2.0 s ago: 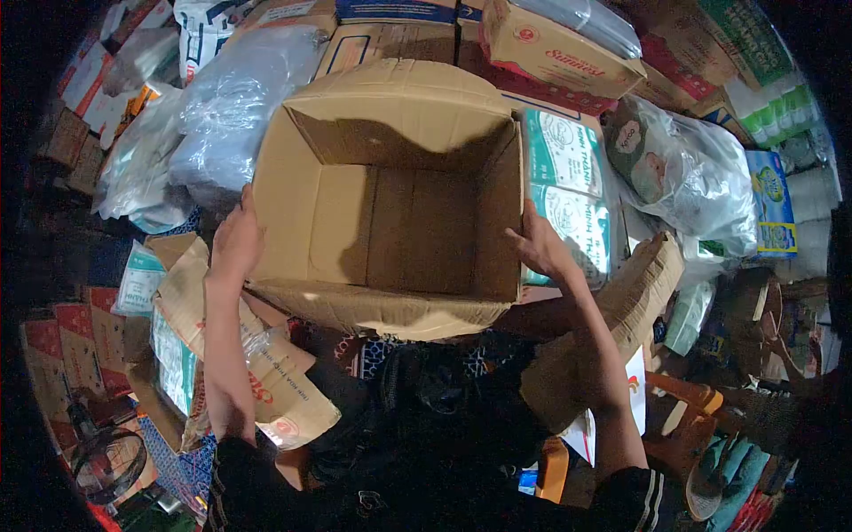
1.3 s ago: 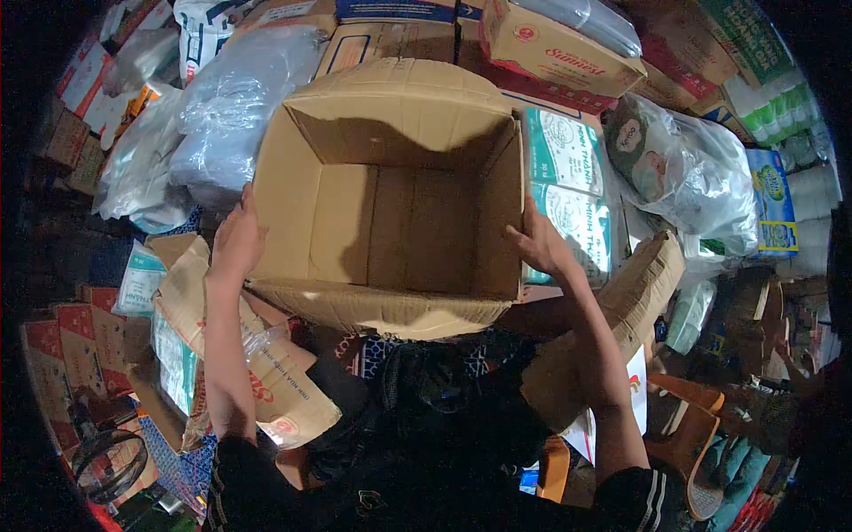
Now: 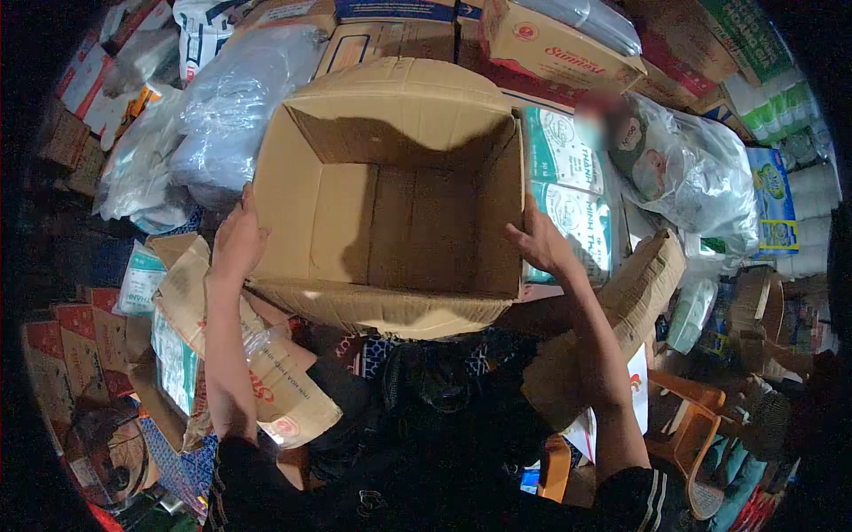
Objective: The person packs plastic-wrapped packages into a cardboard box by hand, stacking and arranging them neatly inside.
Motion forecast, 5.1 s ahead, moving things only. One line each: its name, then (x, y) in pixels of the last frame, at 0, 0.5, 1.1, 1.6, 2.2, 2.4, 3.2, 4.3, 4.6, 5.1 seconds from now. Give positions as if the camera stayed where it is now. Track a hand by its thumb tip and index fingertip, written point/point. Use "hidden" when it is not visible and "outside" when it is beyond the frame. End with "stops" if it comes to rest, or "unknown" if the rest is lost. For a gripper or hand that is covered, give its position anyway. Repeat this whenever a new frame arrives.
teal and white plastic package: (571, 233) (571, 233) (571, 233) (571, 233) (568, 229) (573, 227) (581, 162) (518, 161) (421, 192) (353, 237)
left hand: (260, 230)/(244, 186) (260, 228)/(244, 185) (273, 212)/(254, 186) (582, 239)/(576, 212) (568, 240)/(542, 236) (582, 253)/(564, 236) (572, 219)/(572, 195) (434, 168)/(434, 152) (353, 219)/(355, 202) (298, 260)/(297, 260)
right hand: (505, 229)/(529, 191) (505, 228)/(529, 192) (505, 223)/(531, 201) (603, 199)/(623, 209) (591, 215)/(587, 221) (593, 206)/(590, 218) (665, 175)/(640, 160) (584, 173)/(557, 162) (491, 195)/(506, 198) (395, 231)/(392, 219)

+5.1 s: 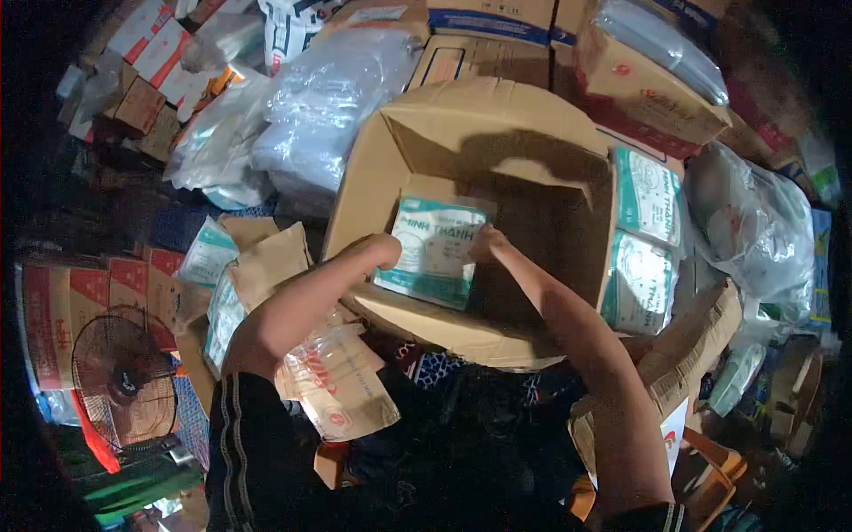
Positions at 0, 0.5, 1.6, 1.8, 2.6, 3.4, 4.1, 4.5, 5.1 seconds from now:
teal and white plastic package: (433, 251) (433, 250) (434, 249) (437, 249) (438, 221) (438, 223) (434, 235) (431, 247) (432, 247)
left hand: (376, 267)/(375, 266) (383, 274)/(382, 275) (403, 290)/(393, 280) (407, 287)/(395, 276) (419, 260)/(429, 224) (413, 262)/(428, 222) (421, 258)/(411, 215) (426, 259)/(397, 229) (424, 254)/(410, 230)
right hand: (474, 251)/(473, 238) (453, 261)/(449, 251) (464, 271)/(458, 264) (465, 272)/(459, 265) (454, 251)/(469, 211) (457, 241)/(459, 219) (457, 258)/(477, 225) (467, 260)/(466, 247) (461, 271)/(462, 256)

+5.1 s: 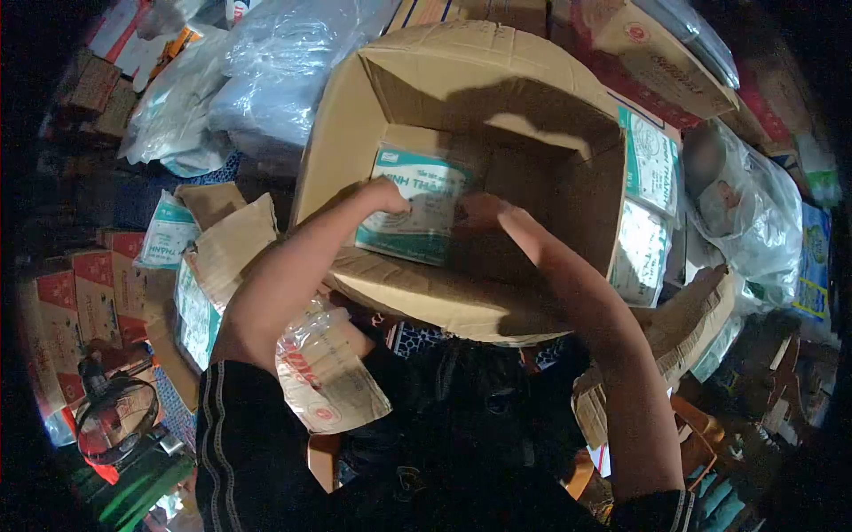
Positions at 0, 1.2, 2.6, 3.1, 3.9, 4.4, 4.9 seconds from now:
open brown cardboard box: (463, 182) (463, 182) (465, 185) (468, 183) (473, 182) (482, 183) (482, 184)
teal and white plastic package: (414, 205) (421, 209) (440, 206) (429, 210) stops
left hand: (406, 214)/(388, 187) (428, 182)/(444, 171) (428, 174)/(461, 166) (415, 180)/(445, 169) (472, 230)/(479, 226) (436, 237)/(433, 231) (414, 249)/(458, 243)
right hand: (450, 233)/(449, 216) (490, 279)/(477, 272) (612, 210)/(634, 190) stops

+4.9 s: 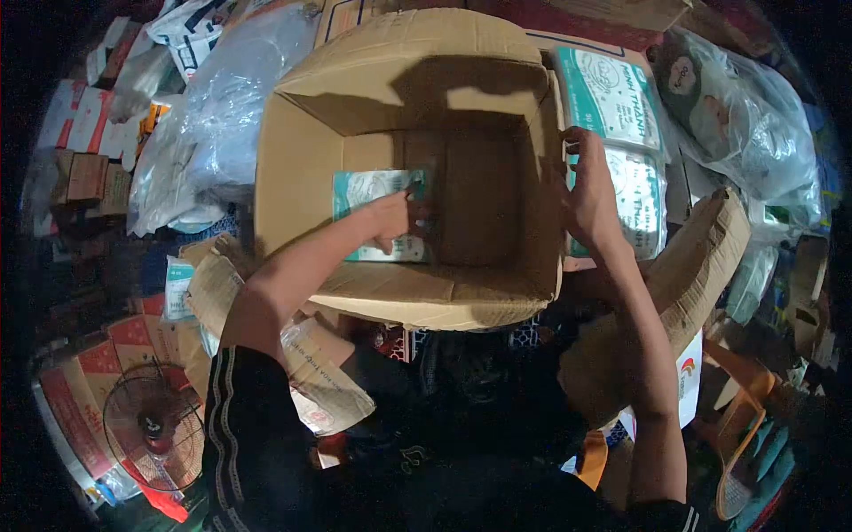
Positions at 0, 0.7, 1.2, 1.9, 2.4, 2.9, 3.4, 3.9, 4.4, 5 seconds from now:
open brown cardboard box: (415, 177) (415, 176) (416, 175) (413, 176) (411, 177) (419, 173) (445, 175) (454, 191) stops
teal and white plastic package: (382, 215) (382, 214) (381, 214) (384, 182) (379, 210) stops
left hand: (384, 254)/(427, 237) (392, 256)/(432, 248) (396, 252)/(430, 249) (407, 180)/(404, 150) (402, 201)/(403, 161) (400, 203)/(397, 152) (405, 200)/(397, 156) (621, 130)/(609, 109) (578, 116)/(550, 106) (584, 99)/(582, 101)
right hand: (553, 164)/(570, 131) (557, 162)/(573, 132) (553, 165)/(572, 134) (554, 165)/(573, 133) (554, 159)/(570, 132) (558, 165)/(576, 135) (555, 167)/(580, 135) (610, 135)/(594, 139) (632, 142)/(618, 142) (639, 138)/(613, 140)

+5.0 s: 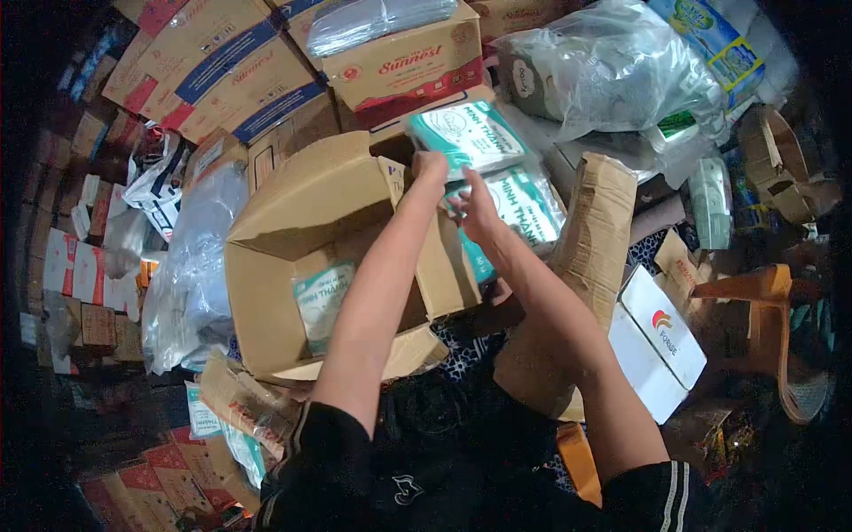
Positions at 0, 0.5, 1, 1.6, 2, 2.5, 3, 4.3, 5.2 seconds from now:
open brown cardboard box: (339, 263) (339, 263) (339, 263) (321, 281) (325, 276) (326, 277) (328, 276) (346, 271) (336, 271)
teal and white plastic package: (465, 137) (412, 126) (311, 234) (391, 273) (394, 275) (393, 276) (394, 283) (392, 291) (392, 291)
left hand: (437, 156)/(439, 158) (350, 205)/(366, 185) (281, 252)/(281, 240) (373, 296)/(375, 295) (365, 276)/(355, 273) (363, 265)/(357, 264) (401, 258)/(397, 234) (345, 280)/(335, 263) (481, 248)/(488, 251)
right hand: (465, 164)/(464, 176) (451, 154)/(432, 145) (361, 245)/(365, 204) (382, 236)/(373, 211) (386, 236)/(376, 215) (384, 236)/(374, 215) (389, 236)/(377, 215) (395, 242)/(381, 218) (428, 186)/(448, 160)

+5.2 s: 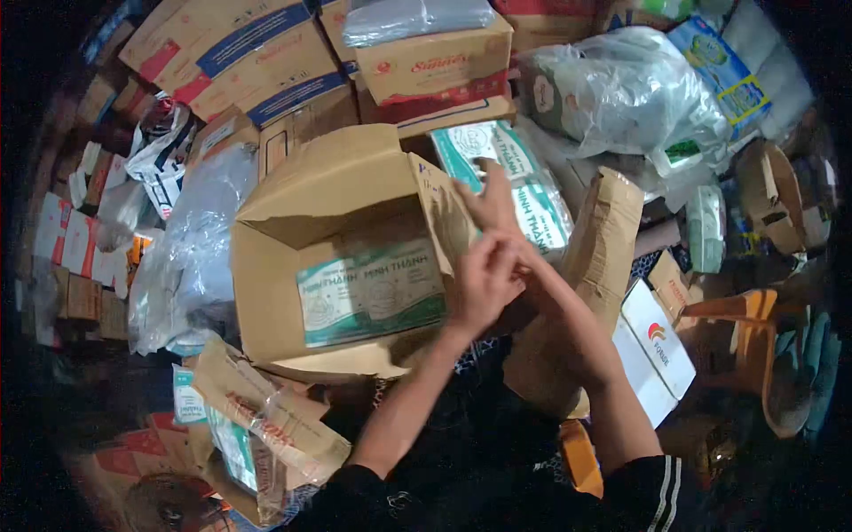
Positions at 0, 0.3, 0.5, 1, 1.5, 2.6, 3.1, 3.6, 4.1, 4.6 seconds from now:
teal and white plastic package: (528, 221) (513, 220) (507, 221) (518, 173) (392, 161) (331, 290) (337, 294) (338, 296) (331, 300) (329, 298)
left hand: (512, 244)/(518, 248) (508, 254)/(470, 240) (506, 254)/(465, 247) (508, 201)/(495, 206) (369, 212)/(354, 194) (326, 299)/(313, 278) (318, 319)/(309, 282) (318, 314)/(314, 273) (336, 288)/(357, 271) (354, 288)/(355, 261)
right hand: (457, 183)/(478, 161) (530, 210)/(566, 200) (521, 209)/(542, 214) (568, 146)/(587, 159) (487, 181)/(478, 164) (331, 262)/(328, 249) (363, 285)/(363, 268) (367, 320)/(356, 314) (353, 342)/(362, 340) (347, 346)/(361, 342)

